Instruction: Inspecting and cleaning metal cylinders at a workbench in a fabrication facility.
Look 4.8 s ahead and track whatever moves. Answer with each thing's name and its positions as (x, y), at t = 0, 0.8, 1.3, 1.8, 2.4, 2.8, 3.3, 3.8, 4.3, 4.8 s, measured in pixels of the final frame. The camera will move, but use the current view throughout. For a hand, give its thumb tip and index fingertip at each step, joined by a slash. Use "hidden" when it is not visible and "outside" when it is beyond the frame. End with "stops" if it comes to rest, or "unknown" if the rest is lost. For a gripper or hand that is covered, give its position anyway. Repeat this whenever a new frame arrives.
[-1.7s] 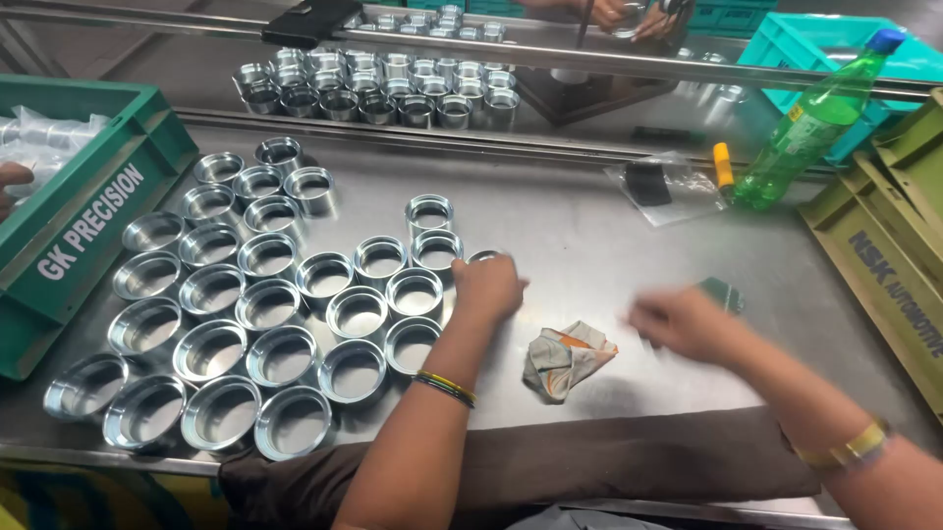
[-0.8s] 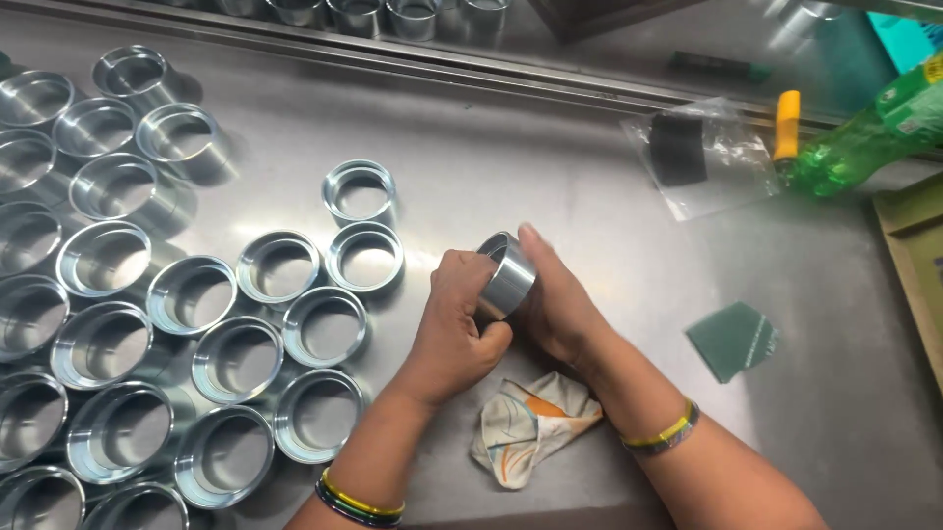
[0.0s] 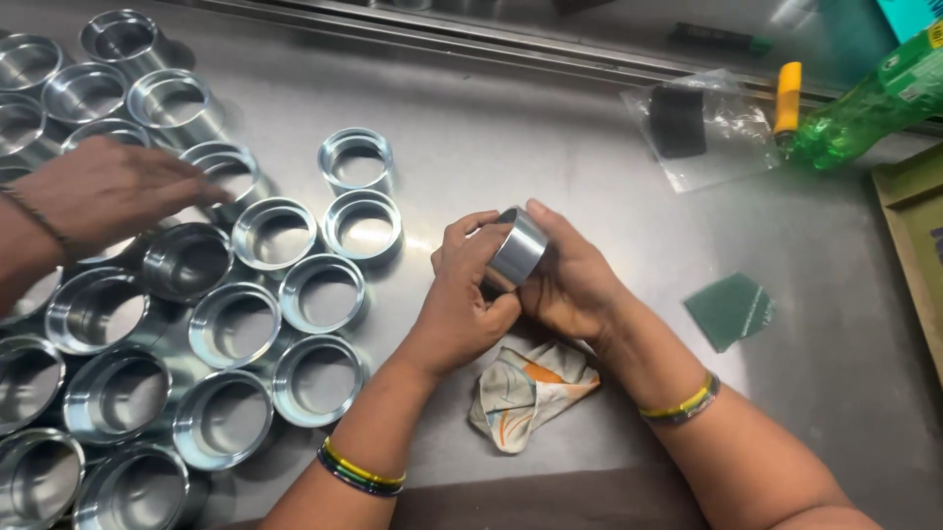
shiny metal cylinder: (516, 247) (506, 248) (484, 232) (447, 235) (518, 97) stops
shiny metal cylinder: (361, 230) (361, 230) (361, 230) (361, 230) (430, 205) (478, 217) (491, 225) (490, 225) (464, 230) (442, 228)
left hand: (505, 301)/(517, 229) (506, 286)/(512, 245) (438, 217)/(466, 226) (378, 206)/(450, 208) (454, 228)/(439, 219) (489, 262)/(485, 220) (485, 275)/(481, 214) (485, 275)/(481, 213) (405, 209)/(436, 226) (362, 201)/(435, 197)
right hand: (539, 204)/(493, 215) (525, 207)/(493, 213) (471, 245)/(472, 215) (462, 304)/(436, 258) (521, 200)/(513, 176) (487, 231)/(482, 179) (517, 200)/(480, 196) (510, 199)/(476, 192) (492, 207)/(468, 225) (431, 274)/(405, 226)

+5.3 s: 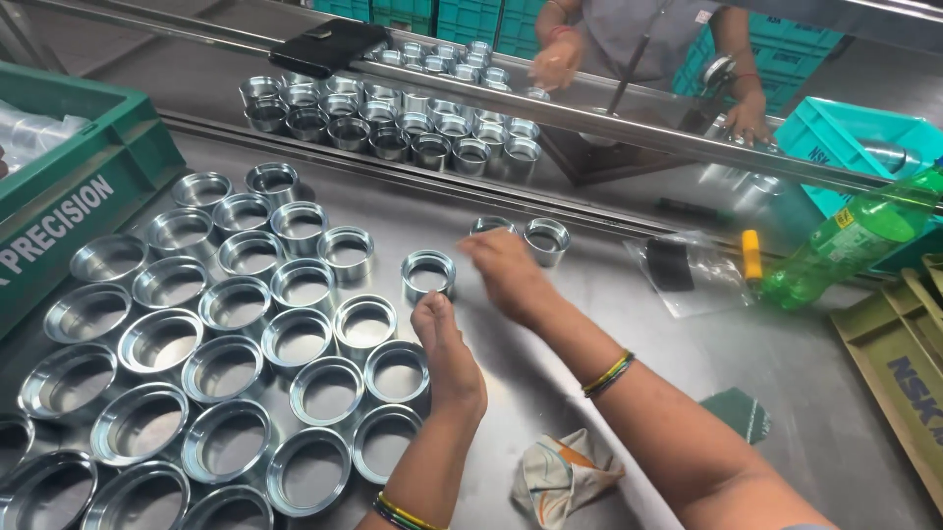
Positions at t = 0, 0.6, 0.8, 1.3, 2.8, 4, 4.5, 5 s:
shiny metal cylinder: (429, 278) (564, 344) (546, 325) (542, 324) (487, 310) (598, 264) stops
shiny metal cylinder: hidden hidden hidden hidden (396, 269) (396, 269) (493, 314) (546, 323)
left hand: (436, 302)/(438, 292) (588, 382)/(579, 345) (544, 361)/(536, 312) (533, 363)/(535, 319) (446, 296)/(482, 292) (464, 331)/(426, 284) (514, 329)/(502, 323) (533, 360)/(537, 321)
right hand: (474, 269)/(458, 254) (570, 281)/(560, 313) (565, 298)/(547, 291) (550, 299)/(529, 286) (516, 350)/(512, 296) (536, 342)/(525, 326) (548, 323)/(538, 312) (561, 296)/(526, 316)

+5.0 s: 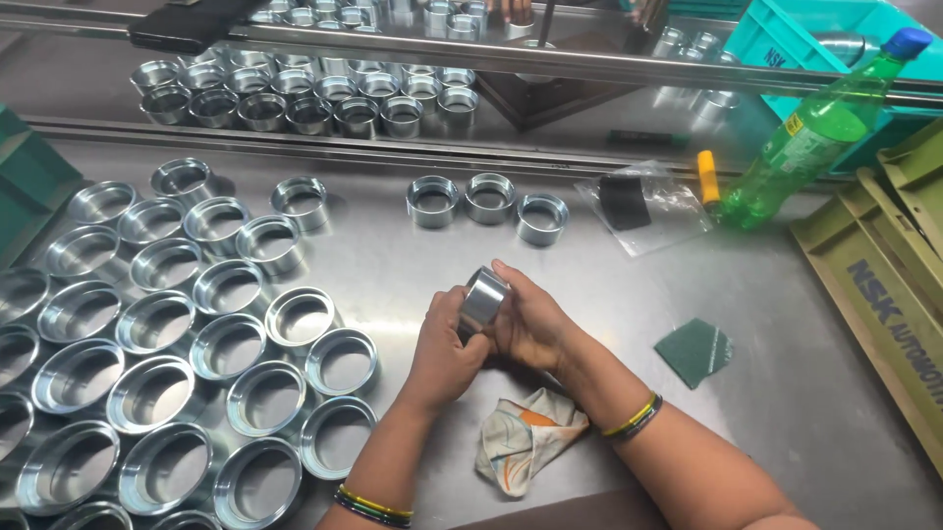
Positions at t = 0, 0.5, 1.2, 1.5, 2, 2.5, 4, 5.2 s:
shiny metal cylinder: (483, 297) (480, 297) (465, 321) (471, 320) (466, 304) (461, 289) (479, 298) (444, 249)
shiny metal cylinder: (301, 319) (301, 319) (301, 319) (301, 319) (301, 319) (301, 319) (301, 319) (354, 299)
white and orange rag: (528, 439) (528, 439) (470, 293) (463, 273) (436, 301) (547, 432) stops
left hand: (480, 337)/(479, 295) (481, 334)/(489, 296) (505, 323)/(495, 297) (490, 338)/(488, 313) (489, 312)/(484, 292) (482, 321)/(459, 278) (484, 341)/(478, 281) (414, 328)/(382, 309)
right hand: (499, 265)/(466, 291) (502, 260)/(472, 288) (469, 295)/(473, 278) (459, 282)/(443, 267) (453, 298)/(438, 260) (514, 295)/(498, 283) (493, 280)/(472, 272) (452, 277)/(451, 268)

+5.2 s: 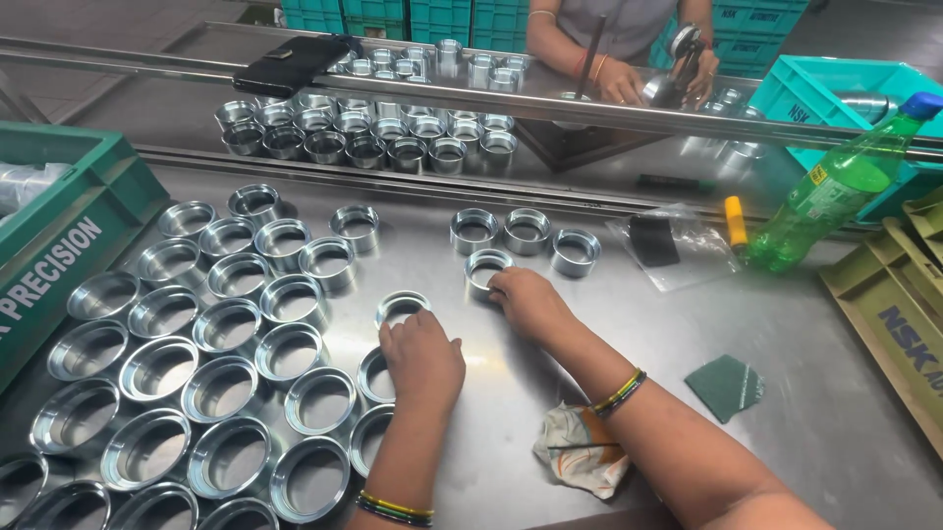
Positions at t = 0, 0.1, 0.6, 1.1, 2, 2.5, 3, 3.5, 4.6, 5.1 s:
shiny metal cylinder: (488, 272) (492, 263) (495, 253) stops
shiny metal cylinder: (402, 314) (409, 314) (455, 298) (512, 322) (519, 326) (502, 316) hidden hidden (533, 334) (534, 332)
white and orange rag: (584, 449) (584, 449) (584, 449) (584, 449) (584, 449) (584, 449) (513, 366) (527, 332) (603, 461) (603, 461)
left hand: (457, 343)/(429, 324) (455, 346)/(432, 331) (480, 311)/(468, 298) (521, 349)/(512, 325) (518, 360)/(521, 319) (519, 338)/(511, 323) (544, 355)/(534, 323) (537, 361)/(532, 333) (529, 377)/(531, 319) (529, 369)/(524, 314)
right hand: (493, 298)/(491, 290) (498, 286)/(494, 277) (542, 298)/(529, 290) (512, 344)/(524, 289) (534, 313)/(513, 304) (564, 432)/(547, 377) (507, 333)/(501, 296) (503, 291)/(489, 315) (548, 295)/(518, 313) (518, 345)/(527, 286)

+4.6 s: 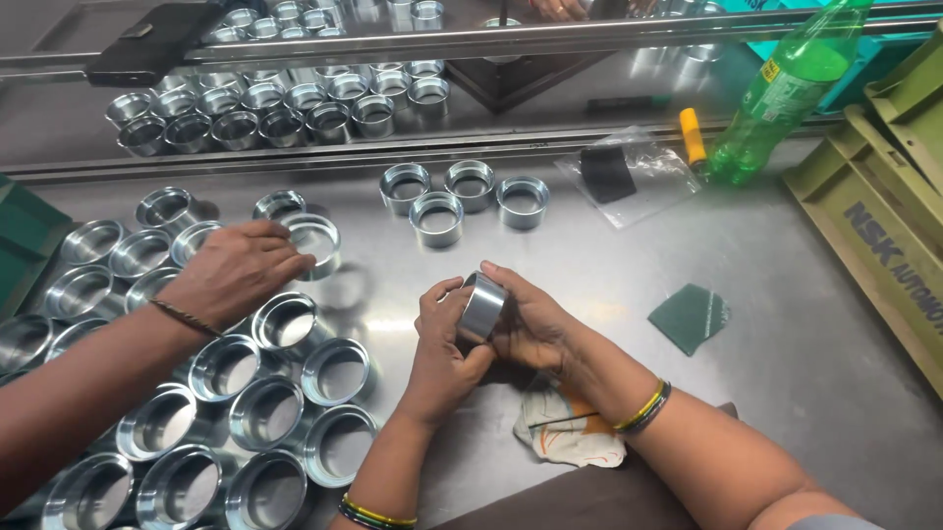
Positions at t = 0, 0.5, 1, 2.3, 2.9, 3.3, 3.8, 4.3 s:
shiny metal cylinder: (482, 306) (481, 305) (454, 306) (490, 226) (475, 319) (491, 326) (495, 330) (488, 334)
shiny metal cylinder: hidden (305, 276) (305, 276) (401, 307) (373, 318) stops
white and orange rag: (569, 424) (569, 424) (569, 424) (569, 424) (569, 424) (564, 378) (505, 313) hidden
left hand: (483, 352)/(476, 291) (482, 344)/(468, 287) (410, 296)/(433, 302) (437, 320)/(422, 317) (489, 354)/(441, 277) (510, 366)/(464, 279) (516, 367)/(479, 299) (504, 371)/(488, 305)
right hand: (489, 264)/(463, 286) (459, 325)/(465, 258) (487, 287)/(472, 304) (480, 299)/(479, 267) (511, 374)/(497, 335) (551, 347)/(557, 320) (504, 312)/(508, 307) (495, 363)/(476, 358)

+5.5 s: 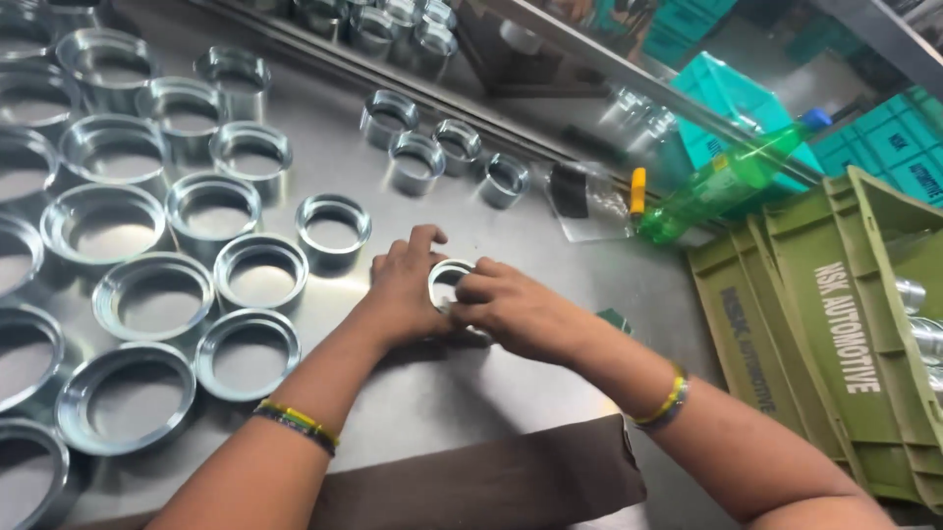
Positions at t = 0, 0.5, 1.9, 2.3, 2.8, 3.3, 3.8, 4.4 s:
shiny metal cylinder: (454, 287) (464, 287) (477, 176) stops
shiny metal cylinder: (333, 231) (333, 231) (409, 223) (451, 250) (440, 240) (426, 245) stops
white and orange rag: hidden (501, 334) (609, 379) (609, 379) (609, 379) (610, 382) (556, 321) (508, 300)
left hand: (466, 330)/(444, 242) (469, 328)/(452, 244) (440, 246)/(430, 220) (451, 290)/(449, 250) (436, 281)/(443, 248) (437, 279)/(423, 235) (479, 269)/(476, 252) (457, 240)/(476, 256)
right hand: (479, 326)/(456, 326) (511, 320)/(490, 318) (480, 212)/(454, 209) (465, 246)/(435, 227) (477, 279)/(480, 225) (619, 366)/(613, 353) (577, 254)/(556, 265) (554, 260)/(565, 269)

